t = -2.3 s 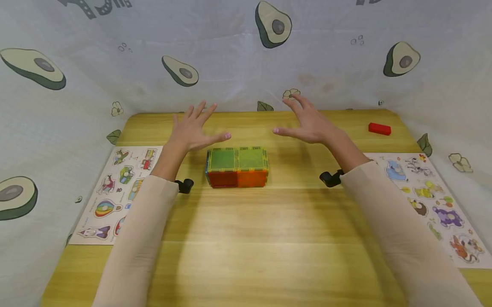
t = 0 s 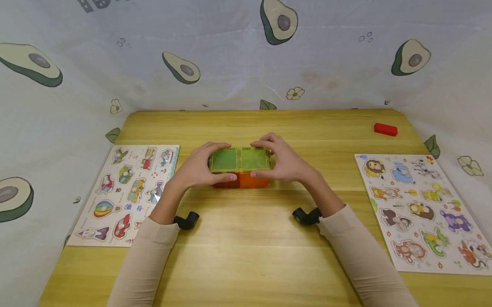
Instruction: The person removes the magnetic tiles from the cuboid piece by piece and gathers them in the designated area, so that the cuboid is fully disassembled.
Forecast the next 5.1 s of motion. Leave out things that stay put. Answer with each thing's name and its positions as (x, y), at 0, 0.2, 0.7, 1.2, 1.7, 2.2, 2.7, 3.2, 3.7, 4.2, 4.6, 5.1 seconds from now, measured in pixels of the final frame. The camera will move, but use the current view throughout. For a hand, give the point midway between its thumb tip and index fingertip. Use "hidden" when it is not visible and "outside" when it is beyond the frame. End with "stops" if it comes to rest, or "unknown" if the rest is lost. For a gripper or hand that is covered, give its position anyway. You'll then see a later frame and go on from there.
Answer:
yellow square magnetic tile: (254, 159) (255, 159) (255, 159) (254, 159) (262, 150) (278, 130) (275, 132) (271, 129) stops
right hand: (260, 160) (259, 160) (257, 161) (259, 160) (268, 150) (285, 130) (283, 131) (278, 129) (279, 126) (281, 134) (281, 147) (277, 158)

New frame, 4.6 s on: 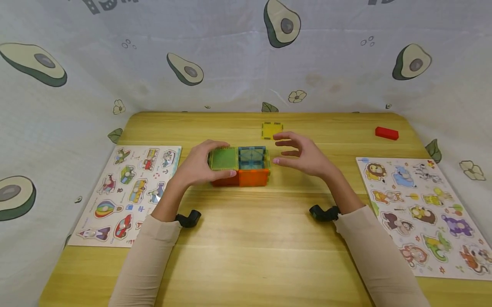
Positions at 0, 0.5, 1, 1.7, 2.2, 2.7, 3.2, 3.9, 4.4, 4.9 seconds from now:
yellow square magnetic tile: (268, 162) (268, 162) (267, 161) (269, 163) (274, 162) (279, 159) (292, 145) (301, 135) stops
right hand: (283, 149) (279, 159) (275, 162) (276, 164) (280, 163) (285, 158) (298, 144) (307, 133) stops

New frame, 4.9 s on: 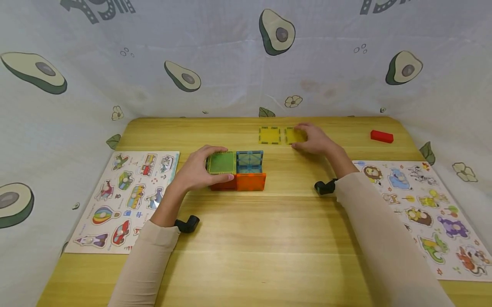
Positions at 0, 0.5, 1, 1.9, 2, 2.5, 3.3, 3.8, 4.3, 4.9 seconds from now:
orange square magnetic tile: (251, 182) (251, 182) (251, 182) (251, 182) (250, 182) (251, 181) (254, 180) (264, 172) (295, 145) (326, 133)
right hand: (304, 135) (303, 133) (283, 149) (263, 173) (262, 174) (256, 178) (260, 175) (270, 163) (306, 136) (340, 123)

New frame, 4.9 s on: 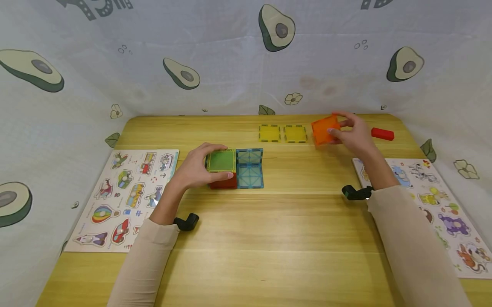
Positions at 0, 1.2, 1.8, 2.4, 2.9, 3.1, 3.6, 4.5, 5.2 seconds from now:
magnetic tile cuboid: (224, 171) (225, 171) (225, 172) (226, 176) (226, 176) (226, 176) (226, 176) (223, 178) (220, 181)
blue square magnetic tile: (249, 156) (249, 156) (249, 156) (249, 156) (249, 156) (249, 161) (250, 162) (265, 151) (269, 154)
yellow square magnetic tile: (221, 160) (222, 161) (222, 162) (223, 166) (223, 167) (223, 167) (224, 166) (222, 169) (219, 173)
left hand: (238, 161) (238, 161) (238, 163) (239, 167) (239, 168) (239, 167) (239, 168) (239, 171) (236, 175)
right hand: (341, 120) (346, 128) (314, 125) (277, 144) (269, 151) (266, 153) (261, 155) (279, 142) (284, 145)

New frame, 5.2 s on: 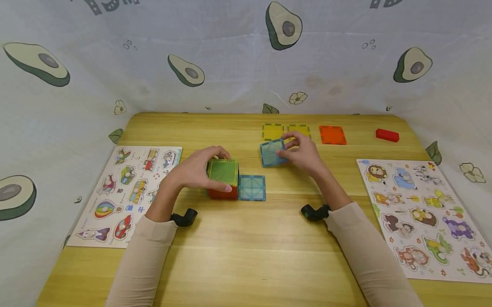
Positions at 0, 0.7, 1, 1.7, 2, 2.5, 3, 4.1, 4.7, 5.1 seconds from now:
blue square magnetic tile: (252, 188) (252, 188) (252, 188) (252, 188) (252, 188) (252, 188) (250, 188) (273, 170) (300, 153) (305, 154)
right hand: (289, 145) (289, 150) (288, 149) (269, 165) (263, 175) (257, 183) (255, 189) (275, 171) (304, 153) (310, 154)

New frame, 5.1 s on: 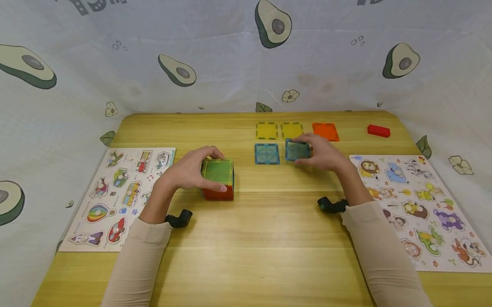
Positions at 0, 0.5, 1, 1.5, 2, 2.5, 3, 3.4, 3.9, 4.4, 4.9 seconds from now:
magnetic tile cuboid: (218, 180) (218, 181) (221, 178) (225, 176) stops
yellow square magnetic tile: (218, 171) (217, 172) (221, 170) (225, 167) (227, 166) (226, 167) (227, 167) (227, 168) (228, 167) (247, 156) (285, 149)
right hand: (303, 152) (304, 155) (298, 149) (273, 154) (250, 162) (244, 166) (241, 168) (241, 169) (243, 169) (261, 158) (299, 150)

